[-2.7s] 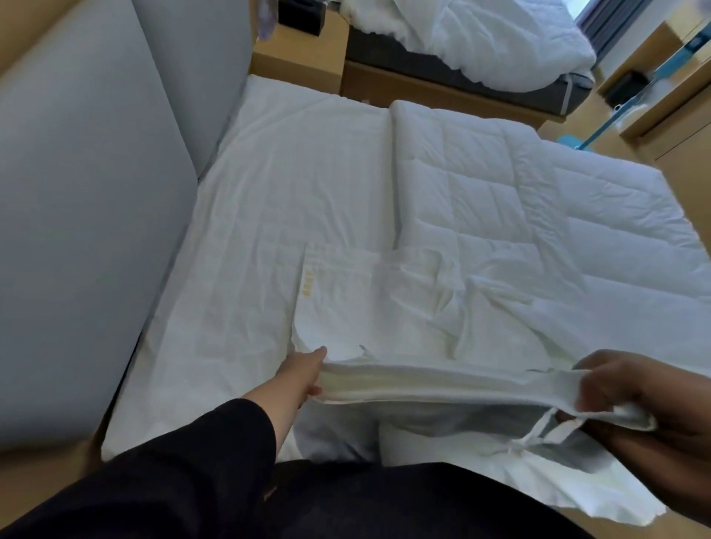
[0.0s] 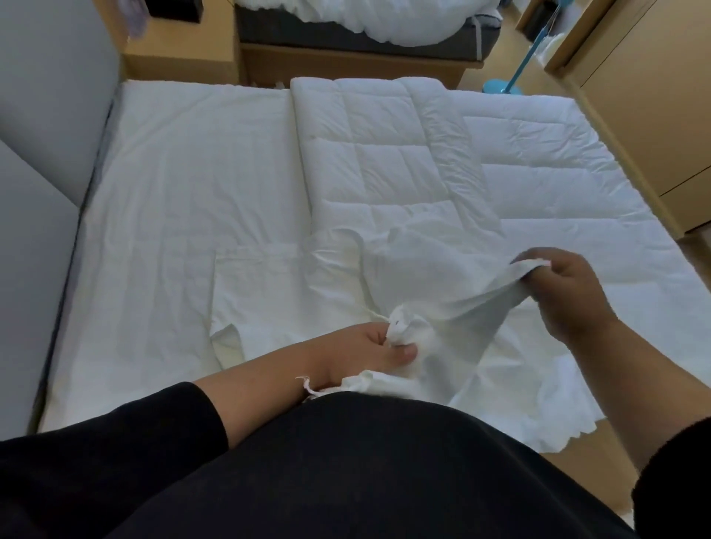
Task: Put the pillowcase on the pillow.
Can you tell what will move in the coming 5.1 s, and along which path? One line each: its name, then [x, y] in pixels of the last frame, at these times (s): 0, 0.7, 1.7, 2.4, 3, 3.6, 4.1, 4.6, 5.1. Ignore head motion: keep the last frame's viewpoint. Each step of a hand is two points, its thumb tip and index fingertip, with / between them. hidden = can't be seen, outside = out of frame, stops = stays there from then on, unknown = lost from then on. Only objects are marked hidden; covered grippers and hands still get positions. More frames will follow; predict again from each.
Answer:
white duvet cover with gold lettering: [405, 311] [431, 317] [464, 304] [475, 308] [462, 306] [453, 312] [442, 307] [425, 321] [429, 329]
left hand: [424, 358]/[421, 357] [478, 361]/[471, 347] [434, 333]/[431, 339] [388, 305]/[358, 312] [497, 367]/[486, 341] [422, 284]/[423, 290] [442, 340]/[434, 349] [396, 345]/[381, 353] [392, 349]/[375, 357]
right hand: [517, 277]/[507, 277] [488, 358]/[469, 362] [543, 267]/[566, 265] [568, 273]/[586, 272] [593, 323]/[582, 329] [521, 385]/[498, 363] [437, 339]/[441, 312] [433, 315]/[427, 310] [450, 307]/[451, 316]

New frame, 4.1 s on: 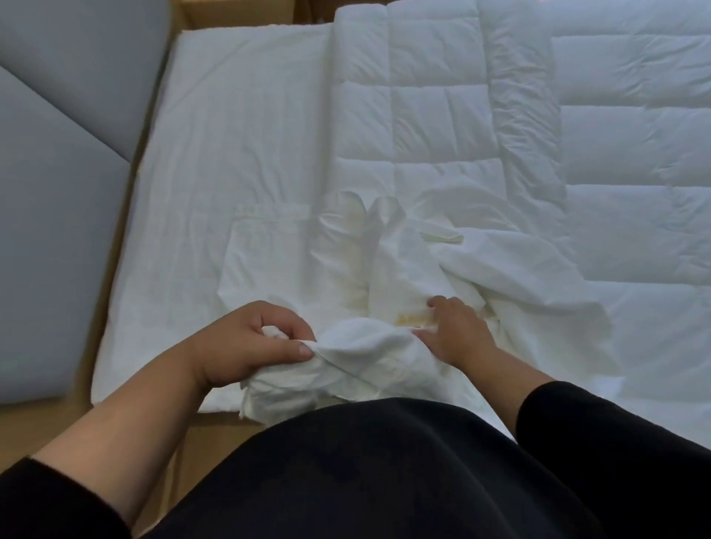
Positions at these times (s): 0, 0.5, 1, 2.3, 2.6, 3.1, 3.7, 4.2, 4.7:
white duvet cover with gold lettering: [394, 300] [386, 310] [385, 320] [345, 331] [381, 326] [411, 311] [420, 307] [408, 287] [412, 284]
left hand: [311, 351]/[314, 357] [281, 344]/[282, 346] [283, 345]/[281, 348] [300, 310]/[304, 318] [337, 314]/[336, 300] [341, 284]/[341, 292] [338, 318]/[347, 300] [203, 279]/[199, 276] [403, 332]/[406, 299]
right hand: [411, 330]/[430, 299] [424, 300]/[423, 293] [444, 294]/[444, 305] [403, 353]/[423, 350] [618, 478]/[601, 478] [616, 335]/[600, 308] [513, 379]/[485, 328] [624, 339]/[630, 294] [452, 335]/[422, 295]

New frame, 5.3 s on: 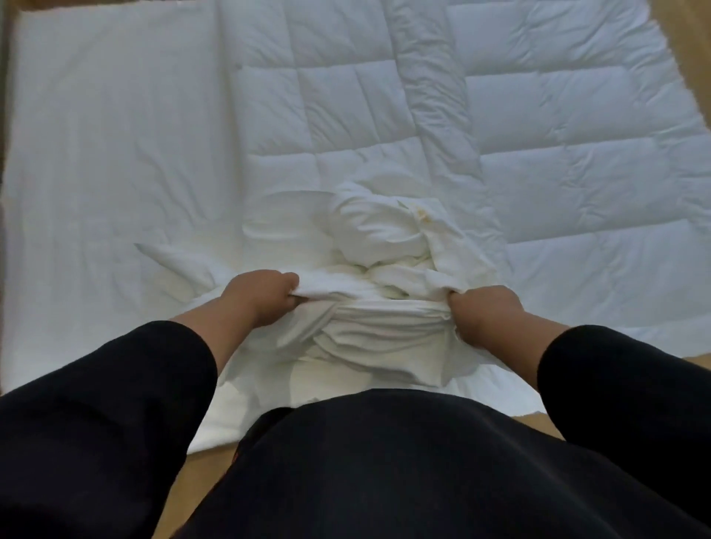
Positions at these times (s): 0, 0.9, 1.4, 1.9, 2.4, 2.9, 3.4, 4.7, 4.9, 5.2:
white duvet cover with gold lettering: [355, 289] [361, 290] [365, 305] [357, 300] [350, 325] [352, 314] [337, 309] outside outside outside
left hand: [301, 294]/[283, 296] [383, 350]/[375, 326] [349, 339]/[341, 342] [291, 294]/[282, 304] [298, 378]/[279, 372] [310, 345]/[288, 299] [269, 343]/[264, 360] outside/[1, 230] outside outside
right hand: [465, 315]/[453, 293] [428, 335]/[429, 323] [439, 392]/[442, 347] [488, 319]/[490, 313] [508, 386]/[506, 388] [492, 363]/[490, 353] [416, 332]/[414, 326] [53, 294]/[82, 297] [85, 290]/[134, 212] outside

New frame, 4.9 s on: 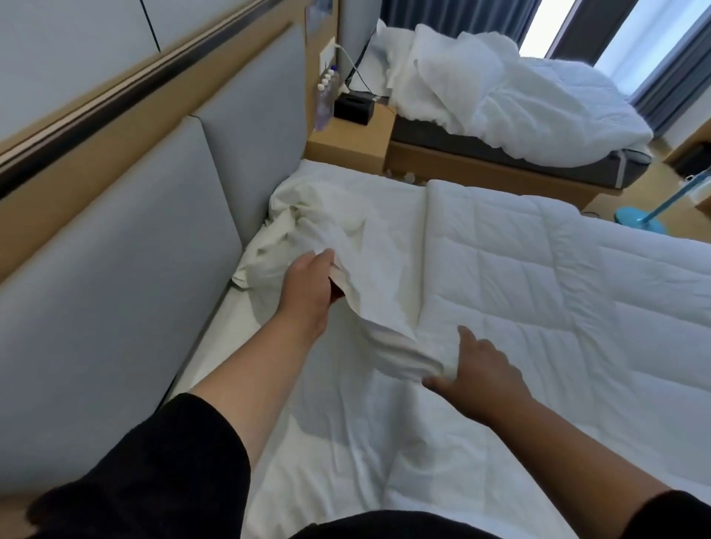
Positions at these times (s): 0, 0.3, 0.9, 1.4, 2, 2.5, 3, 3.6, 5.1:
white duvet cover with gold lettering: [350, 261] [319, 254] [367, 295] [321, 265] [466, 359] [554, 398] [542, 400] [498, 415] [516, 441]
left hand: [334, 257]/[342, 260] [379, 304]/[373, 304] [338, 328]/[340, 304] [426, 316]/[415, 322] [449, 378]/[418, 340] [540, 429]/[496, 349] [536, 403]/[515, 428] [465, 485]/[472, 418] [494, 406]/[495, 429]
right hand: [422, 373]/[458, 332] [392, 303]/[384, 314] [507, 319]/[502, 327] [400, 348]/[419, 292] [673, 399]/[685, 427] outside outside outside outside

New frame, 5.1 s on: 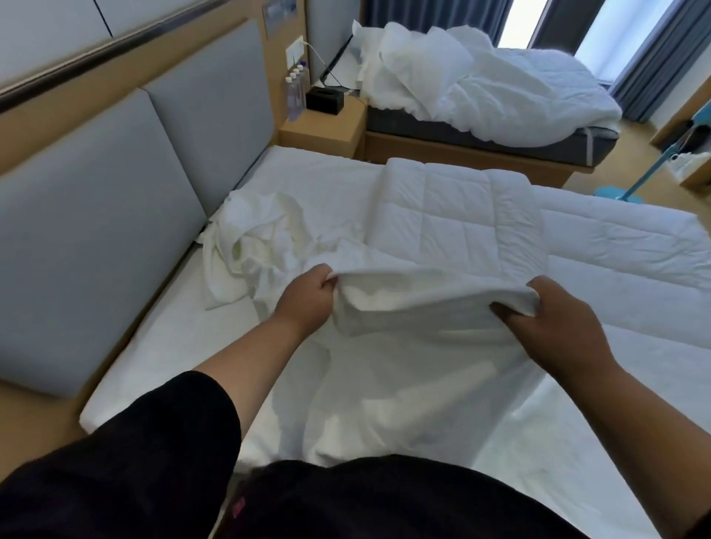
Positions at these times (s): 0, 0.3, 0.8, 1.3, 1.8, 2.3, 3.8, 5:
white duvet cover with gold lettering: [361, 311] [329, 282] [311, 280] [306, 281] [265, 260] [249, 254] [261, 317] [319, 356]
left hand: [333, 276]/[333, 293] [419, 302]/[419, 315] [304, 330]/[300, 282] [266, 271]/[240, 267] [250, 284]/[246, 298] [240, 300]/[232, 269] [210, 319]/[207, 317] [273, 385]/[267, 376]
right hand: [493, 308]/[526, 307] [396, 347]/[413, 305] [418, 280]/[427, 288] [417, 340]/[455, 346] [252, 339]/[282, 299] [280, 214]/[277, 227] [334, 342]/[342, 344] [393, 344]/[407, 334]

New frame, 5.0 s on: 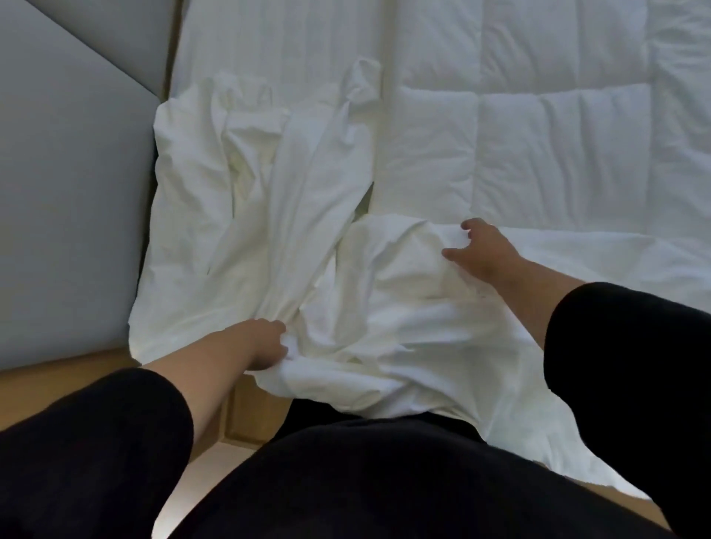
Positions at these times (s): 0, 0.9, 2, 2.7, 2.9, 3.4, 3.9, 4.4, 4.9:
white duvet cover with gold lettering: [339, 289] [387, 294] [376, 265] [392, 296] [450, 341] outside [448, 183] [494, 207] [553, 292]
left hand: [287, 342]/[283, 322] [344, 164]/[334, 163] [390, 370]/[402, 371] [488, 382]/[466, 389] [483, 243]/[490, 246] unknown
right hand: [441, 254]/[463, 229] [589, 328]/[576, 298] [438, 275]/[464, 277] outside [539, 461]/[534, 431] unknown

